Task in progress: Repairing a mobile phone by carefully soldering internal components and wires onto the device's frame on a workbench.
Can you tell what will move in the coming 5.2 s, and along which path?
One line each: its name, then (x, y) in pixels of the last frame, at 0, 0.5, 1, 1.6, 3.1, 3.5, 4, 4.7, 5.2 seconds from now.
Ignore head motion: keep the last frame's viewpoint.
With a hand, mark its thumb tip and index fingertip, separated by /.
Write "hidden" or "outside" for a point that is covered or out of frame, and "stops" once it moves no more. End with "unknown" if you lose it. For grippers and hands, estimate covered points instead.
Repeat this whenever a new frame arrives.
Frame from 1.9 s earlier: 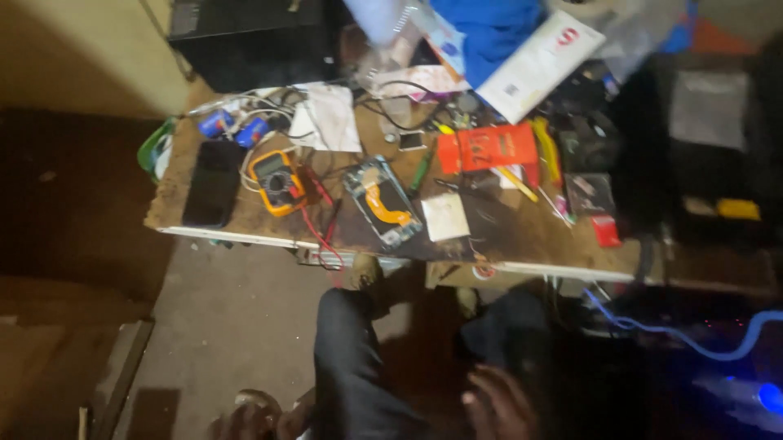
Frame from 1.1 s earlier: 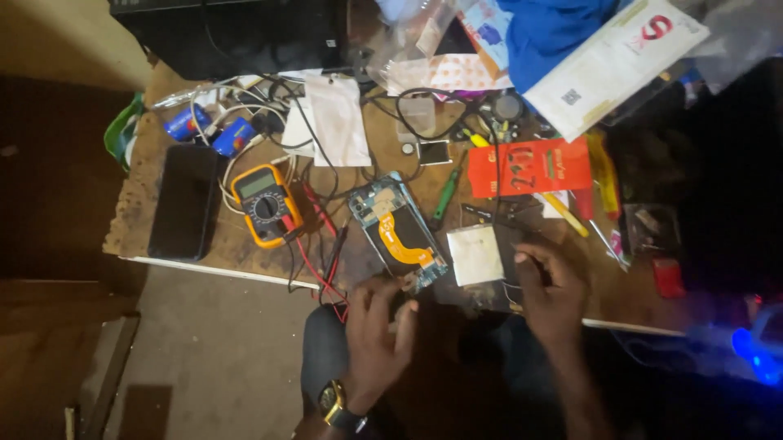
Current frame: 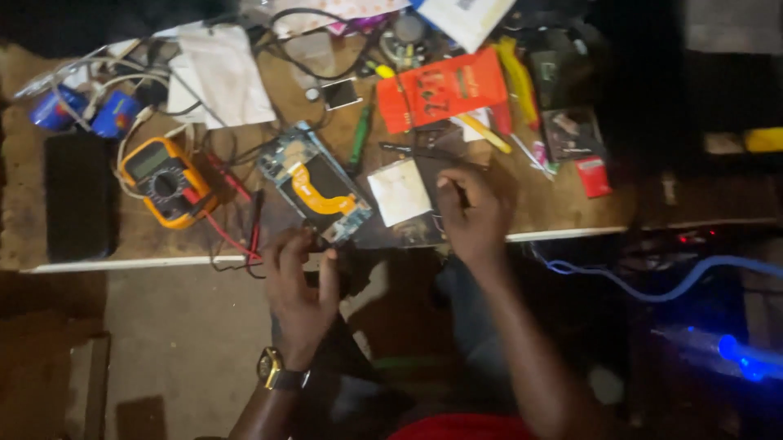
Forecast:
flat white phone battery: (399, 192) (399, 192) (399, 192) (399, 192) (413, 230) (391, 239) (391, 242) (394, 246) (400, 247)
left hand: (331, 250)/(314, 237) (334, 250)/(314, 229) (332, 242)/(303, 215) (372, 233)/(296, 194) (391, 231)/(396, 217) (377, 236)/(382, 242) (376, 237)/(380, 232) (381, 242)/(385, 234) (386, 242)/(392, 234)
right hand: (444, 179)/(442, 176) (450, 180)/(443, 178) (439, 178)/(435, 178) (443, 176)/(437, 173) (424, 235)/(430, 216) (454, 205)/(452, 201) (455, 218)/(448, 206) (450, 216)/(447, 207) (450, 210)/(447, 201)

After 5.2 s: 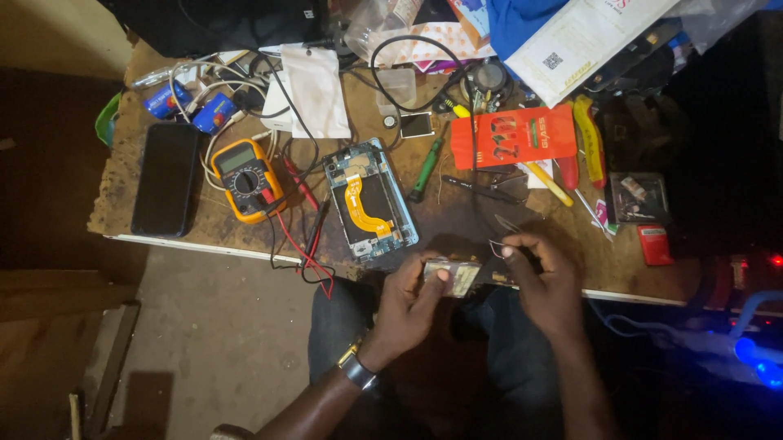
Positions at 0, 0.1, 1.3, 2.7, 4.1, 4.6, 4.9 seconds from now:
left hand: (444, 272)/(451, 264) (447, 273)/(452, 264) (444, 280)/(448, 266) (448, 284)/(459, 264) (446, 285)/(460, 264) (453, 287)/(447, 284) (464, 288)/(450, 286)
right hand: (507, 250)/(505, 241) (506, 247)/(504, 238) (505, 245)/(504, 228) (478, 286)/(479, 279) (479, 283)/(477, 280) (504, 285)/(505, 277) (502, 291)/(508, 282)

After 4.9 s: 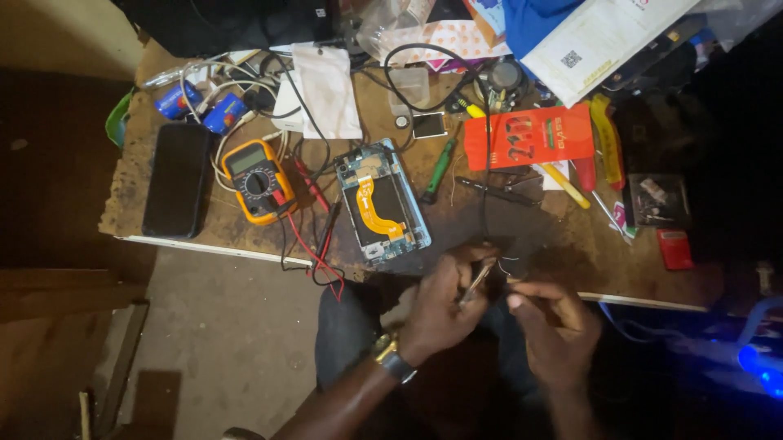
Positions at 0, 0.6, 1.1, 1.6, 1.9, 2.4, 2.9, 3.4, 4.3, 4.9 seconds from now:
flat white phone battery: (477, 282) (489, 250) (477, 250) stops
left hand: (478, 291)/(464, 289) (500, 248)/(504, 223) (492, 241)/(500, 214) (490, 243)/(498, 217) (490, 243)/(497, 216) stops
right hand: (518, 295)/(524, 286) (517, 255)/(520, 245) (511, 245)/(513, 235) (499, 242)/(497, 231) (491, 241)/(492, 232) (498, 242)/(494, 236) (500, 243)/(496, 236) (498, 241)/(494, 236) stops

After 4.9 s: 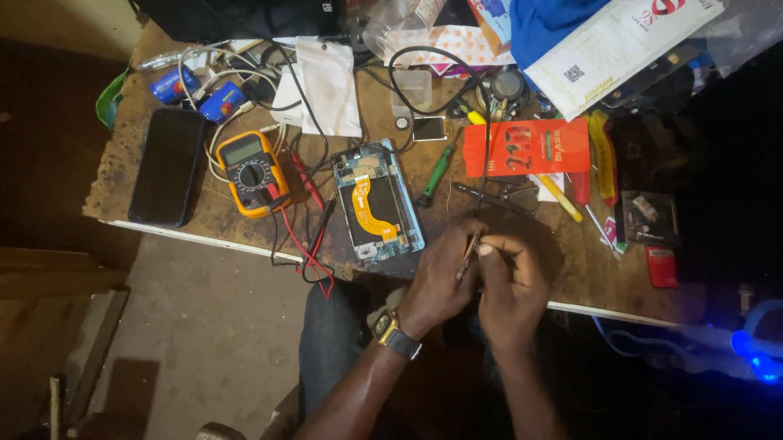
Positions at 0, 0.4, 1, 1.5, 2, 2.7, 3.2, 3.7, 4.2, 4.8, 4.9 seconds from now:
right hand: (488, 247)/(487, 241) (487, 248)/(486, 240) (489, 249)/(488, 242) (490, 248)/(489, 241) (487, 250)/(487, 243) (486, 249)/(487, 243) (487, 250)/(489, 241) (489, 249)/(489, 241) (485, 251)/(485, 245) (485, 271)/(482, 262) (485, 271)/(482, 262)

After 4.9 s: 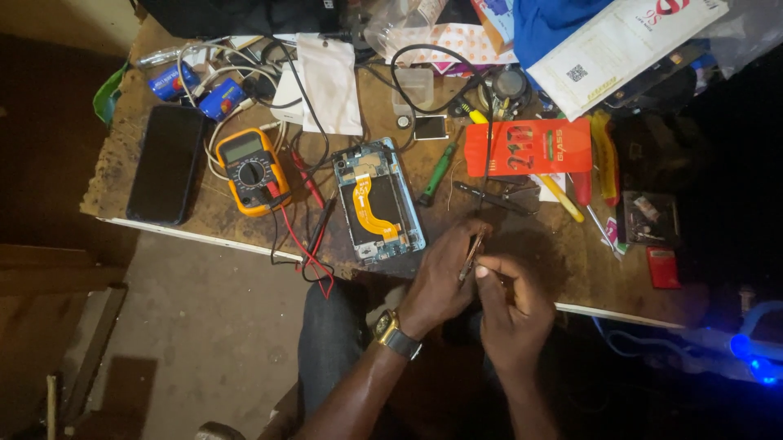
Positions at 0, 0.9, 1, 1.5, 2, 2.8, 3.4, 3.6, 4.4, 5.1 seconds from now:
right hand: (486, 272)/(484, 263) (488, 271)/(487, 261) (487, 271)/(486, 260) (473, 262)/(469, 251) (477, 267)/(471, 259) (477, 272)/(471, 263) (482, 273)/(479, 266) stops

